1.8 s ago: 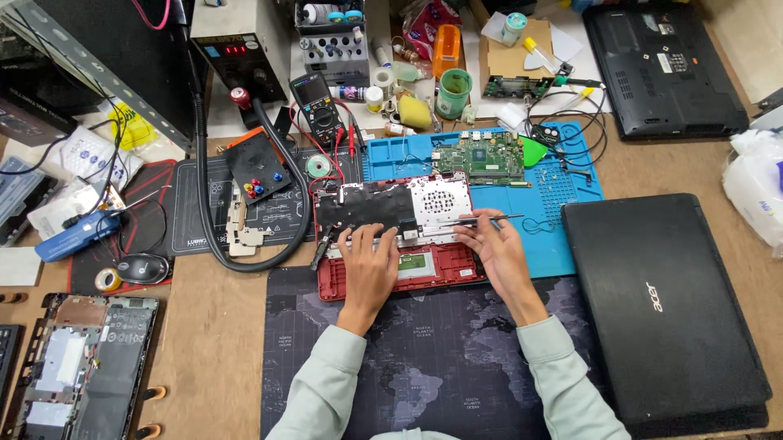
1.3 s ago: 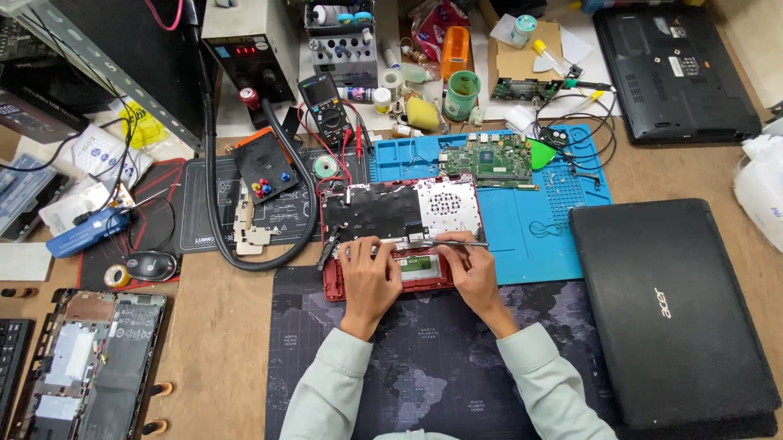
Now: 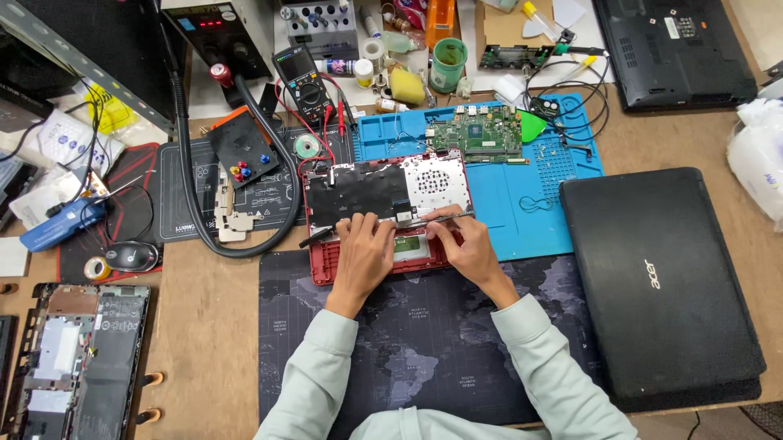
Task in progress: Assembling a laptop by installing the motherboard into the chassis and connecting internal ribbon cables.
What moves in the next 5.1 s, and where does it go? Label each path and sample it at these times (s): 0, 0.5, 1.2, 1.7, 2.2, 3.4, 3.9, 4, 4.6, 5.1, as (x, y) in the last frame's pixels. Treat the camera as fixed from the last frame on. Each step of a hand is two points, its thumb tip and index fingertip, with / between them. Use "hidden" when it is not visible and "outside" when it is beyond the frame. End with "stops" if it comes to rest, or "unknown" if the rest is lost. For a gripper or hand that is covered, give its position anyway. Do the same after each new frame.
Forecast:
metal tweezers: (438, 218) (444, 215) (443, 218) (460, 211) (482, 215) (502, 208) (528, 208) (531, 208) (528, 209) (525, 209)
left hand: (391, 231)/(391, 230) (394, 231)/(395, 231) (395, 231)/(396, 231) (393, 231)/(396, 227) (414, 228)/(415, 222) (428, 234)/(440, 220) (467, 234)/(460, 216) (482, 244)/(464, 208) (476, 259)/(466, 207) (477, 259)/(471, 205)
right hand: (430, 224)/(425, 219) (435, 222)/(429, 218) (434, 222)/(429, 220) (448, 213)/(442, 211) (470, 216)/(465, 213) (489, 210)/(483, 206) (522, 206)/(516, 207) (525, 205)/(519, 206) (521, 206)/(514, 207) (517, 206)/(513, 206)

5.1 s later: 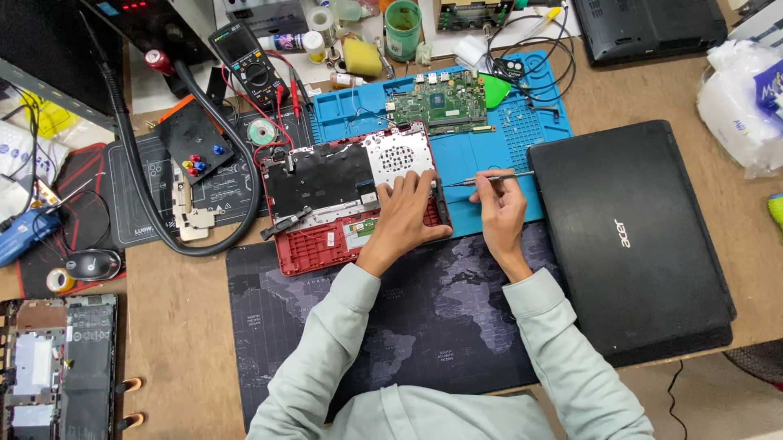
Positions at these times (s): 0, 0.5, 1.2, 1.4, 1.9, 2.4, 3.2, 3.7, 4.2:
metal tweezers: (489, 178) (486, 181) (501, 181) (502, 181) (451, 196) (438, 209) (381, 219) (364, 231) (451, 174)
small black laptop speaker: (284, 224) (284, 224) (284, 224) (284, 224) (288, 215) (292, 207) (342, 218) (348, 207) (427, 173)
small black laptop speaker: (442, 205) (442, 205) (430, 207) (433, 210) (431, 205) (425, 203) (348, 210) (345, 216) (436, 178)
left hand: (447, 234)/(436, 179) (448, 237)/(437, 179) (434, 192)/(435, 178) (431, 199)/(432, 178) (305, 212)/(305, 194) (276, 226)/(281, 210) (344, 220)/(339, 210) (358, 223)/(348, 215) (419, 202)/(417, 188)
right hand: (481, 177)/(477, 177) (476, 180)/(473, 178) (498, 172)/(490, 186) (501, 168)/(494, 188) (434, 211)/(453, 220) (431, 217)/(440, 199) (356, 225)/(358, 207) (351, 236)/(353, 218) (434, 189)/(436, 174)

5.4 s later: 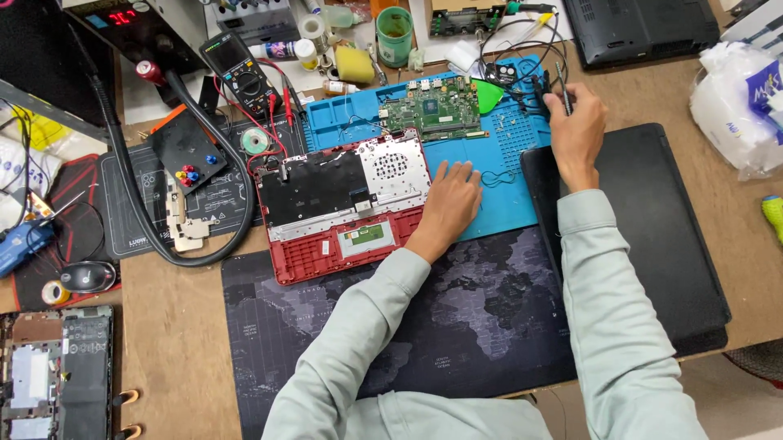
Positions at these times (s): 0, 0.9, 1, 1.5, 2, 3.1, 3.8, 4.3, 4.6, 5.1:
red laptop chassis with keyboard backplate: (346, 208) (352, 205) (352, 205) (352, 206) (362, 212) (380, 224) stops
metal tweezers: (564, 93) (443, 183) (442, 184) (447, 188) (453, 198) (445, 195) (327, 47) outside outside hidden
left hand: (482, 191)/(478, 174) (284, 201)/(283, 191) (279, 203)/(280, 191) (268, 210)/(278, 196) (275, 197)/(275, 182) (283, 172)/(292, 166) (270, 126)/(282, 121) stops
right hand: (548, 97)/(556, 94) (426, 188)/(430, 179) (428, 190)/(430, 179) (430, 193)/(433, 187) (430, 207)/(439, 202) (436, 172)/(421, 161) (304, 51)/(302, 48) outside outside (246, 4)/outside

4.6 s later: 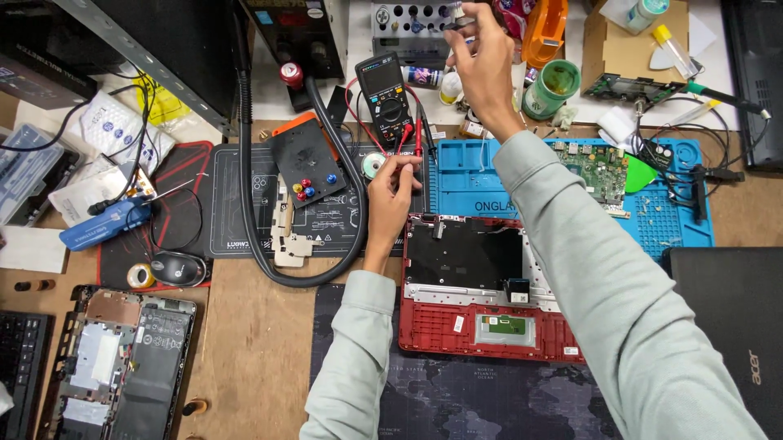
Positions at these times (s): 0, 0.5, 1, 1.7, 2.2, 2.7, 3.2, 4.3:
red laptop chassis with keyboard backplate: (489, 288) (489, 288) (489, 288) (489, 288) (489, 288) (499, 289) (509, 305) (515, 323)
black and blue precision screwdriver: hidden hidden (425, 23) (521, 80) (621, 140) (602, 282) (606, 294) (458, 243)
left hand: (410, 166)/(423, 162) (408, 165)/(421, 162) (407, 166)/(420, 162) (407, 165)/(420, 162) (402, 175)/(417, 168) (427, 267)/(425, 243) (451, 295)/(449, 273) (392, 241)/(416, 234)
right hand: (447, 29)/(458, 7) (431, 39)/(460, 5) (418, 21)/(432, 13) outside (635, 137)/(649, 128) (589, 290)/(598, 276) (593, 300)/(603, 310) (450, 242)/(477, 222)

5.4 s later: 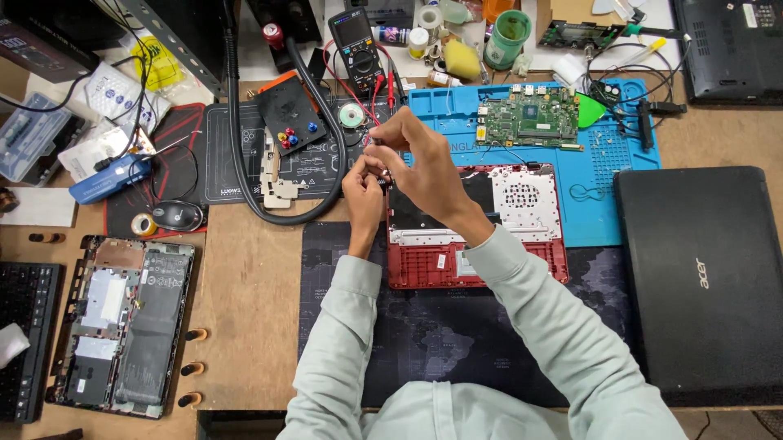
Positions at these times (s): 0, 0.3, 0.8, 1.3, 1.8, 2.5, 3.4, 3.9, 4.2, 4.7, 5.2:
black and blue precision screwdriver: (378, 148) (378, 148) (368, 150) (394, 136) (375, 159) (373, 161) (388, 143) (401, 152) (422, 143) (419, 143) (414, 145)
left hand: (372, 177)/(386, 169) (370, 178)/(381, 169) (369, 175)/(381, 149) (370, 178)/(388, 166) (375, 179)/(381, 170) (389, 189)/(388, 180) stops
right hand: (370, 146)/(372, 133) (373, 151)/(383, 140) (361, 151)/(368, 142) (389, 136)/(395, 121) (376, 156)/(386, 146) (372, 161)/(376, 153) (376, 152)/(380, 137) (398, 150)/(405, 130) (424, 138)/(434, 120) (420, 140)/(431, 120) (411, 142)/(418, 121)

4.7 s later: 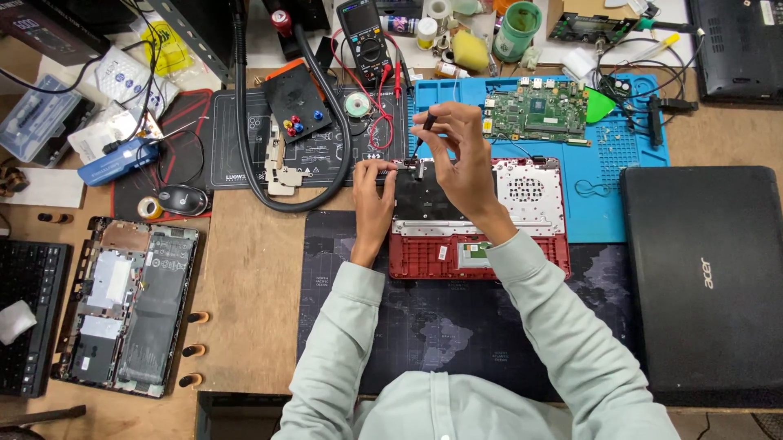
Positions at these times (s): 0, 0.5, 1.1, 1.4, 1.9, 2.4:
black and blue precision screwdriver: (423, 131) (418, 133) (411, 133) (407, 134) (407, 133) (419, 132)
right hand: (425, 128)/(436, 107) (416, 130)/(423, 109) (404, 133)/(415, 113) (399, 130)/(412, 120) (402, 128)/(404, 119) (415, 137)/(427, 116)

